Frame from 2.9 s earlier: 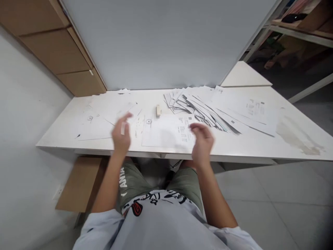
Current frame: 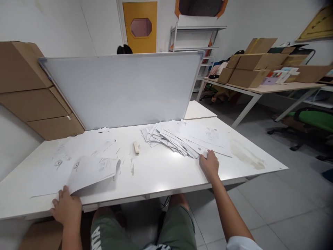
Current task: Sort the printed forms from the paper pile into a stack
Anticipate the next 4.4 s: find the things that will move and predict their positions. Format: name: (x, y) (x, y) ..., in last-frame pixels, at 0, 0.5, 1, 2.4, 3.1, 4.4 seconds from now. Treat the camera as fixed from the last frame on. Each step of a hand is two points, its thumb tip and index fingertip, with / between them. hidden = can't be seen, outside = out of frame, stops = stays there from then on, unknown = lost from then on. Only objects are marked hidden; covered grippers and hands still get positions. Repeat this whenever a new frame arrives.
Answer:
printed form with round seal and text blocks: (94, 172) (92, 164) (97, 161) stops
printed form with round seal and text blocks: (208, 136) (208, 136) (208, 136) (210, 136) (224, 148) (140, 200)
left hand: (74, 192)/(67, 184) (72, 184)/(59, 182) (76, 183)/(66, 178) (80, 183)/(72, 173) (82, 180)/(74, 175) unknown
right hand: (202, 155)/(208, 150) (202, 155)/(207, 150) (189, 171)/(184, 169) (190, 134)/(189, 134) (200, 149)/(203, 144) (140, 248)/(135, 226)

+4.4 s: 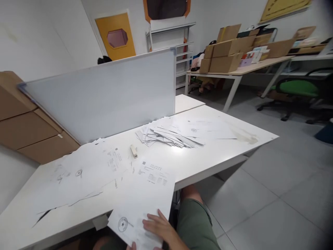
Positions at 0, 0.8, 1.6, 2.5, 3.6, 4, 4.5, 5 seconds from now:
printed form with round seal and text blocks: (146, 201) (146, 221) (148, 226) (150, 170) (161, 170) (161, 169) (161, 166) (161, 163)
right hand: outside/(144, 229) (184, 186)/(182, 186) (181, 187)/(181, 189) (179, 163)/(179, 164) (188, 160)/(185, 160) (188, 160)/(186, 158) (190, 159)/(189, 157) (190, 159)/(189, 157)

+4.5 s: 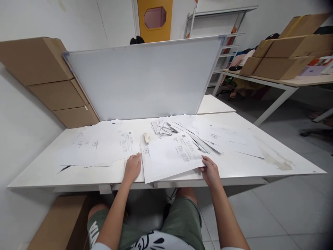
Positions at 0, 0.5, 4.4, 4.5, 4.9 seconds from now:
printed form with round seal and text blocks: (171, 158) (171, 155) (104, 145) stops
right hand: (201, 160)/(200, 157) (201, 159)/(200, 157) (149, 145)/(145, 147) (164, 145)/(159, 146) (199, 134)/(206, 132)

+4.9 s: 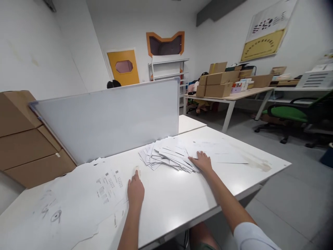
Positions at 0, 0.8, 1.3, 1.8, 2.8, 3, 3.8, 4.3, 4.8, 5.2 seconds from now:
printed form sheets with seal and lines: (219, 153) (183, 198) (197, 212) (190, 218) (192, 220) (191, 219) (189, 219) (185, 211) (170, 211) (169, 215)
left hand: (137, 180)/(136, 170) (136, 180)/(138, 169) (154, 201)/(153, 189) (151, 203)/(157, 191) (160, 207)/(159, 190) (160, 206)/(157, 189) (162, 211)/(159, 192) (151, 197)/(146, 183) (145, 200)/(145, 198) (138, 198)/(138, 205)
right hand: (189, 155)/(195, 152) (146, 225)/(140, 211) (175, 225)/(171, 206) (222, 209)/(220, 209) (218, 203)/(212, 199) (216, 206)/(212, 200) (215, 209)/(211, 199) (215, 202)/(211, 197) (197, 197)/(196, 194) (195, 199)/(194, 199)

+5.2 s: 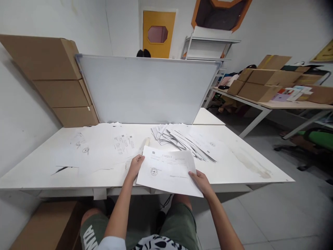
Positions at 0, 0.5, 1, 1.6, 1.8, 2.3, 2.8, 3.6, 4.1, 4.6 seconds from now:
left hand: (145, 156)/(144, 161) (145, 154)/(144, 155) (147, 150)/(147, 142) (147, 153)/(148, 145) (148, 154)/(149, 145) (148, 155)/(149, 145) (148, 155)/(149, 145) (148, 155)/(149, 144) (147, 153)/(149, 143) (147, 152)/(148, 142)
right hand: (190, 172)/(188, 172) (187, 170)/(186, 170) (188, 169)/(186, 171) (188, 170)/(186, 171) (189, 171)/(186, 171) (188, 170)/(186, 170) (188, 170)/(186, 171) (188, 170)/(184, 170) (187, 168)/(184, 168) (187, 167)/(184, 167)

